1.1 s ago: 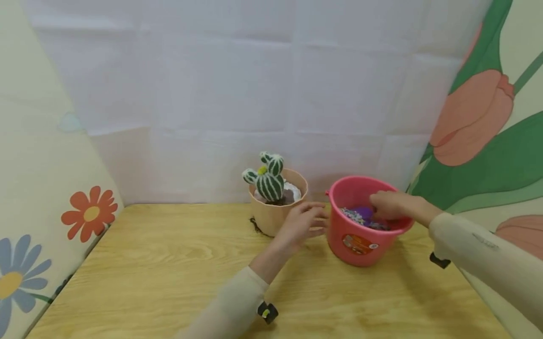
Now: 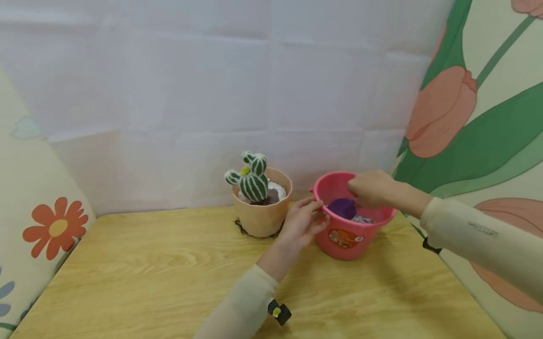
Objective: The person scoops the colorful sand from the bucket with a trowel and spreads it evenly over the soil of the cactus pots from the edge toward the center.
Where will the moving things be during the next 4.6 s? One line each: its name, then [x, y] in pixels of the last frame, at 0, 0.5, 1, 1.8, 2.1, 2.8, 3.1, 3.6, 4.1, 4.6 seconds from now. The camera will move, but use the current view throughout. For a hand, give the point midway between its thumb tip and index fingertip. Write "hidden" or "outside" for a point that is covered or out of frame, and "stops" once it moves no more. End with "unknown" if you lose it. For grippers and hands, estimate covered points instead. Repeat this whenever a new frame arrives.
purple trowel: [343, 207] [351, 201] [351, 195] [345, 206] [344, 209] [348, 212] [348, 213] [347, 206] [349, 200] [349, 200]
left hand: [303, 198] [302, 198] [301, 198] [302, 198] [301, 198] [301, 198] [301, 198] [301, 198] [299, 199] [284, 207]
right hand: [340, 200] [346, 191] [345, 189] [341, 203] [342, 207] [347, 212] [350, 211] [352, 208] [352, 204] [355, 208]

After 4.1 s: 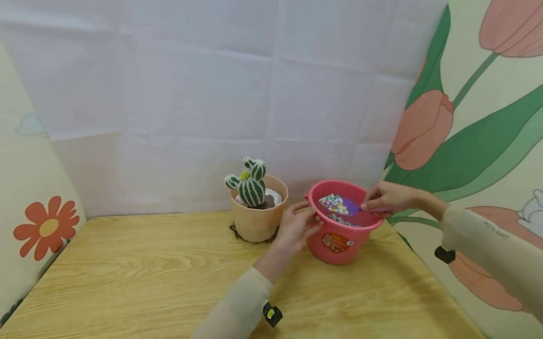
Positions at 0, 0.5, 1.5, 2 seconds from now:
purple trowel: [342, 205] [342, 205] [336, 196] [319, 184]
left hand: [295, 204] [282, 211] [216, 193] [218, 195]
right hand: [345, 209] [348, 212] [338, 204] [324, 193]

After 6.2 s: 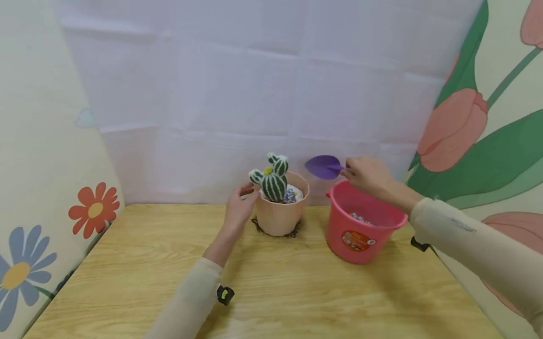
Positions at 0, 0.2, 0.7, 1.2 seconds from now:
purple trowel: hidden [336, 168] [366, 177] [374, 188]

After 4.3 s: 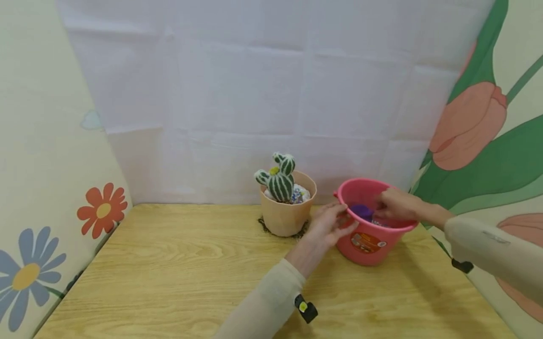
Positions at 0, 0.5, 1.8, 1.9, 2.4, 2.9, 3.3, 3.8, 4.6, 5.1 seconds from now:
purple trowel: [361, 212] [368, 216] [367, 204] [367, 204] [365, 199] [365, 201] [364, 201] [365, 198] [343, 181] [321, 175]
left hand: [328, 201] [327, 201] [328, 201] [327, 201] [326, 202] [327, 202] [326, 201] [294, 192] [244, 189] [246, 188]
right hand: [357, 214] [365, 218] [376, 209] [375, 209] [370, 207] [369, 209] [370, 209] [372, 206] [350, 190] [325, 184]

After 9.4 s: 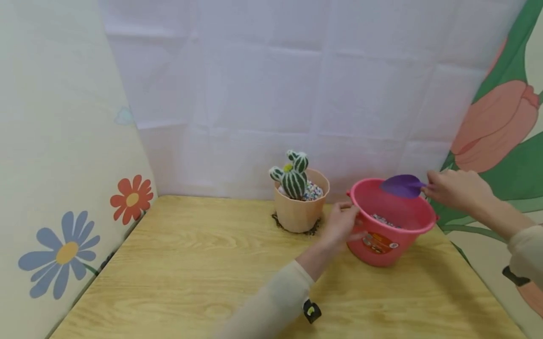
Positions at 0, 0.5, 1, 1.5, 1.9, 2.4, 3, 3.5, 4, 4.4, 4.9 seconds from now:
purple trowel: hidden [399, 203] [390, 206] [382, 210] [377, 212] [375, 213] [380, 216] [386, 217] [388, 218] [387, 213] [389, 205]

